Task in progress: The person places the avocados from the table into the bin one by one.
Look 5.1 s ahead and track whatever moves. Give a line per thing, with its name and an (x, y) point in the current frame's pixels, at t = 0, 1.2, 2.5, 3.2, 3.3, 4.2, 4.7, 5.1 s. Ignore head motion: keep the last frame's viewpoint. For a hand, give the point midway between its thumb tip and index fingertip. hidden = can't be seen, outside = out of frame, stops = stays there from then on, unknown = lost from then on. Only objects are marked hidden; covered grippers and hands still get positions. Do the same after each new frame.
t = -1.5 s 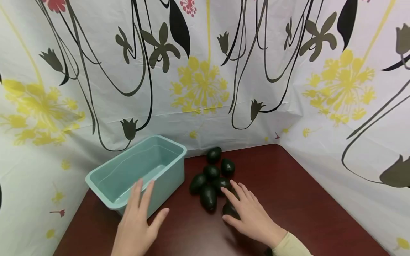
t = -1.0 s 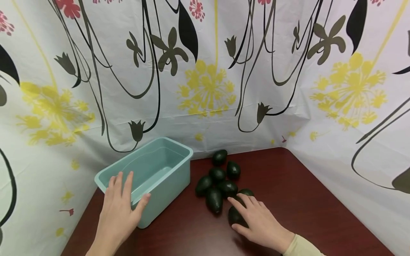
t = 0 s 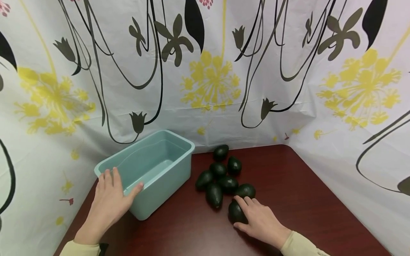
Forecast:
dark green avocado: (238, 213) (236, 197) (219, 167) (204, 157) (201, 156) (184, 148) (174, 145) (169, 147)
right hand: (238, 211) (234, 197) (219, 168) (204, 158) (202, 157) (186, 148) (176, 145) (171, 147)

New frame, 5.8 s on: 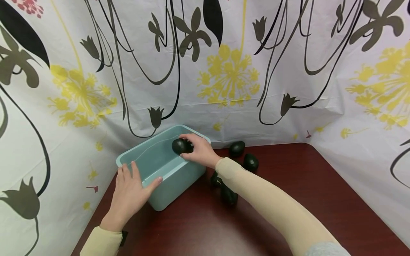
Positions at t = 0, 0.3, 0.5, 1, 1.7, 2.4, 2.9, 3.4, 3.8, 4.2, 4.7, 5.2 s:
dark green avocado: (182, 146) (182, 147) (179, 161) stops
right hand: (183, 146) (183, 146) (185, 146) (187, 145) (196, 144) (208, 154) (217, 162) (228, 169) (233, 174) (242, 179) (249, 185) (259, 186)

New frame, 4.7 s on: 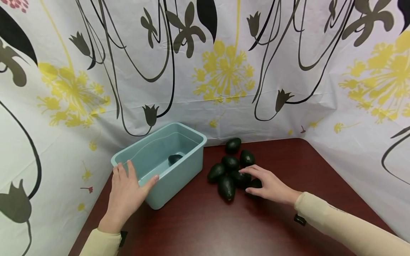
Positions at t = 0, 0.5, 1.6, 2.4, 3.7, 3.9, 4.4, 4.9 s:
dark green avocado: (256, 188) (256, 188) (258, 187) (259, 184) (251, 170) (248, 167) (240, 160) (232, 152)
right hand: (246, 181) (255, 182) (260, 187) (261, 184) (253, 169) (251, 166) (245, 158) (237, 151)

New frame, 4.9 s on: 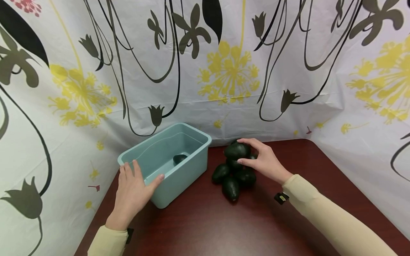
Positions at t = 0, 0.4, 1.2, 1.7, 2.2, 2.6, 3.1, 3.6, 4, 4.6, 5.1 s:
dark green avocado: (237, 151) (230, 145) (217, 137) (210, 131) (207, 129) (201, 131) (193, 135) (191, 139) (189, 141) (187, 143) (179, 155)
right hand: (242, 151) (237, 145) (223, 136) (213, 132) (206, 130) (199, 131) (191, 135) (190, 139) (188, 142) (185, 144) (186, 144)

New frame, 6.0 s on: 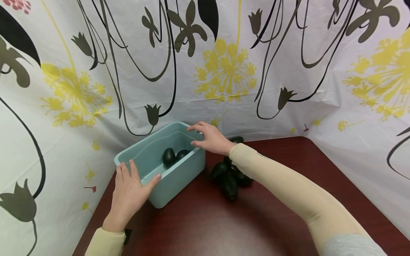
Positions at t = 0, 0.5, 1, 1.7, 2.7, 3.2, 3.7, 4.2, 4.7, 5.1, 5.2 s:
right hand: (192, 137) (199, 140) (204, 145) (219, 164) (239, 174) (243, 176) (243, 177) (244, 176) (246, 174) stops

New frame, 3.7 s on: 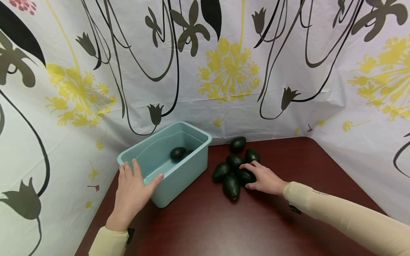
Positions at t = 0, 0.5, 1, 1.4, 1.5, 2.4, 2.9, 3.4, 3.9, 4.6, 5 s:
dark green avocado: (247, 176) (247, 175) (247, 174) (247, 173) (247, 172) (245, 171) (241, 166) (236, 158) (233, 154) (227, 147) (221, 145)
right hand: (246, 177) (246, 176) (249, 174) (248, 173) (248, 172) (246, 170) (244, 165) (240, 157) (237, 152) (231, 146) (226, 143)

